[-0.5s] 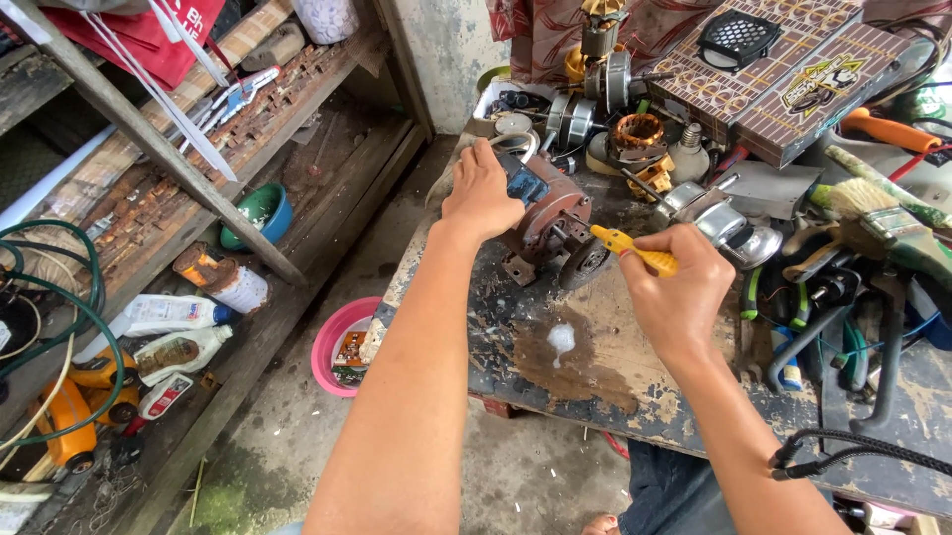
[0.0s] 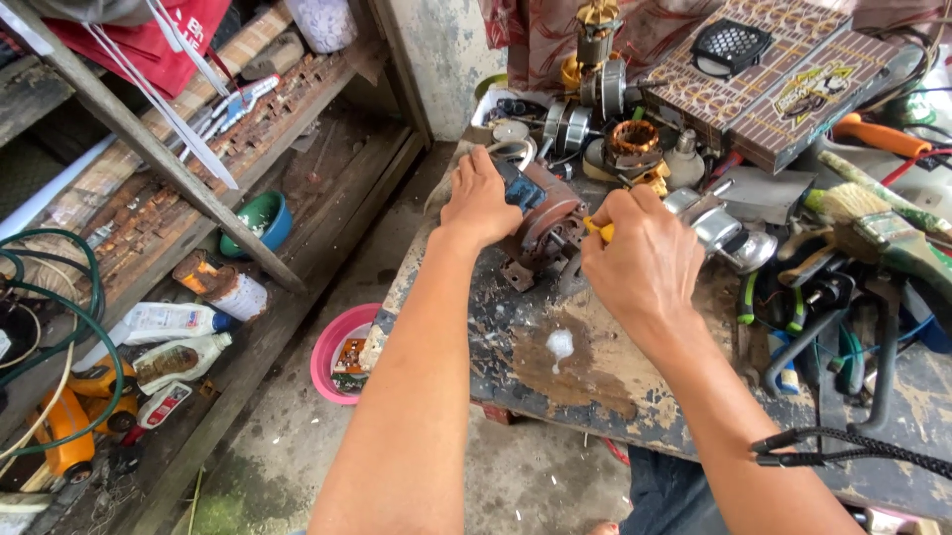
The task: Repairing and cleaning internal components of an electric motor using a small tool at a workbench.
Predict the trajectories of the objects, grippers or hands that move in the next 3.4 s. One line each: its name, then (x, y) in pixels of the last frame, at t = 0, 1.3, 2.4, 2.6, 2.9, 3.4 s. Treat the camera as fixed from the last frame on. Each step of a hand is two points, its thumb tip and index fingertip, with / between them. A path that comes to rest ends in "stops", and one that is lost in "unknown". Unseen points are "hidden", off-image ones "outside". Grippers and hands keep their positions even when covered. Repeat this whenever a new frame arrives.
yellow-handled screwdriver: (601, 230) (662, 225) (656, 309) stops
right hand: (607, 237)/(603, 228) (651, 251)/(615, 229) (539, 287)/(555, 287) (560, 252)/(579, 252) (550, 283)/(584, 231) (556, 266)/(586, 232)

